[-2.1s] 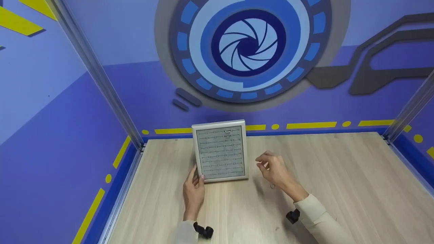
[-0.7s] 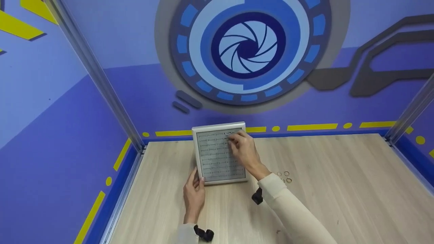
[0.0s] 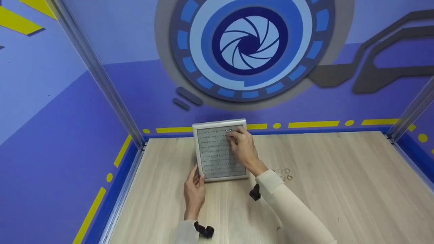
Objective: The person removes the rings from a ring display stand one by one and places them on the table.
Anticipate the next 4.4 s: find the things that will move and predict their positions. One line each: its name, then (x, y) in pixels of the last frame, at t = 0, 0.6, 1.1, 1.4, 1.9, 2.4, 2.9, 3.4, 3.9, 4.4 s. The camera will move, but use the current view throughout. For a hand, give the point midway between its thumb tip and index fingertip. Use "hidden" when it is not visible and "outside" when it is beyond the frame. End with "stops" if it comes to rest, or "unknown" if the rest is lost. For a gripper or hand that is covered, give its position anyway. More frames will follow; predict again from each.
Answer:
thin metal ring: (227, 137) (227, 137) (228, 138) (231, 139) (239, 142) (246, 146) (255, 152) (264, 158) (273, 161) (277, 166)
right hand: (230, 138) (231, 139) (233, 141) (235, 142) (242, 147) (250, 151) (258, 157) (266, 164) (276, 168) (281, 172)

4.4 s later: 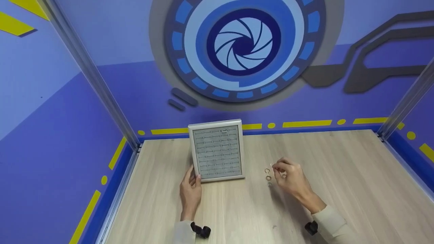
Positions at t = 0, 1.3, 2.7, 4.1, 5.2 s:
thin metal ring: (273, 165) (278, 179) (278, 185) stops
right hand: (276, 171) (282, 182) (281, 187) (280, 179) (250, 150)

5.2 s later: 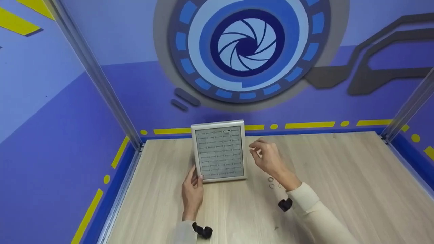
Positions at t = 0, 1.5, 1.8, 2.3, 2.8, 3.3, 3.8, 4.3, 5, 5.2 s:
shiny silver ring: (227, 132) (225, 131) (226, 132) (226, 132) (226, 133) (231, 139) (237, 142) (250, 146) (266, 156) (271, 159)
right hand: (252, 151) (228, 134) (229, 135) (229, 135) (232, 136) (235, 143) (240, 146) (253, 152) (270, 162) (274, 166)

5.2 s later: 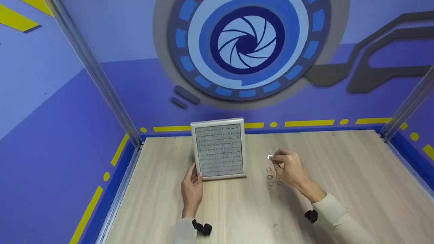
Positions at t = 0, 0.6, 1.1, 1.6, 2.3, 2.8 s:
shiny silver ring: (270, 157) (279, 167) (283, 174) (284, 180) (286, 182) (287, 182)
right hand: (274, 163) (283, 172) (286, 179) (288, 183) (290, 185) (291, 186)

